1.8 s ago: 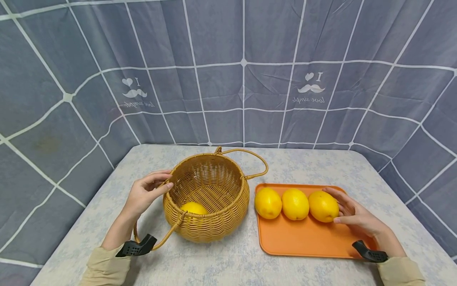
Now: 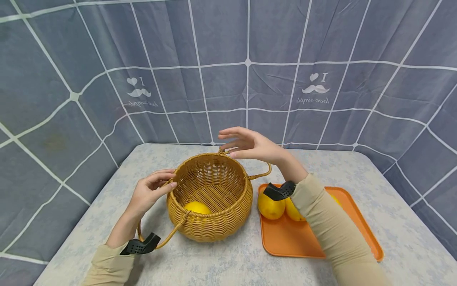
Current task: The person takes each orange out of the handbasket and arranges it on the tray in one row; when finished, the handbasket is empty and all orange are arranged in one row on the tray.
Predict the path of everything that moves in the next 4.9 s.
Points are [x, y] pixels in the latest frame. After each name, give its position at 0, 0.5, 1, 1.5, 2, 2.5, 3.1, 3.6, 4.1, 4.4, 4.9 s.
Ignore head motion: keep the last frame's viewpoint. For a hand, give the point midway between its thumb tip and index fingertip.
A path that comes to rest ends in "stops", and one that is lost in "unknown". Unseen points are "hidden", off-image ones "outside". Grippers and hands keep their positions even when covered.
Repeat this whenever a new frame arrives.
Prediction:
right hand: [223, 145] [193, 144] [187, 159] [189, 183] [189, 197] [191, 203] [191, 208] [190, 204] [192, 205] stops

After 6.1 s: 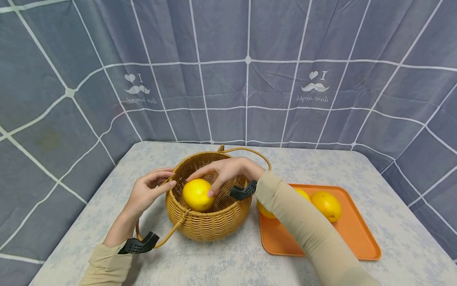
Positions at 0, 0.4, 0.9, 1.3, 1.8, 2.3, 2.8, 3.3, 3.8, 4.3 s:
yellow orange: [199, 195] [206, 180] [252, 161] [292, 162] [333, 168] [353, 181] [355, 196] [354, 204] [354, 207] [354, 208]
right hand: [195, 189] [207, 171] [256, 153] [298, 155] [340, 163] [362, 177] [363, 192] [360, 200] [360, 202] [359, 204]

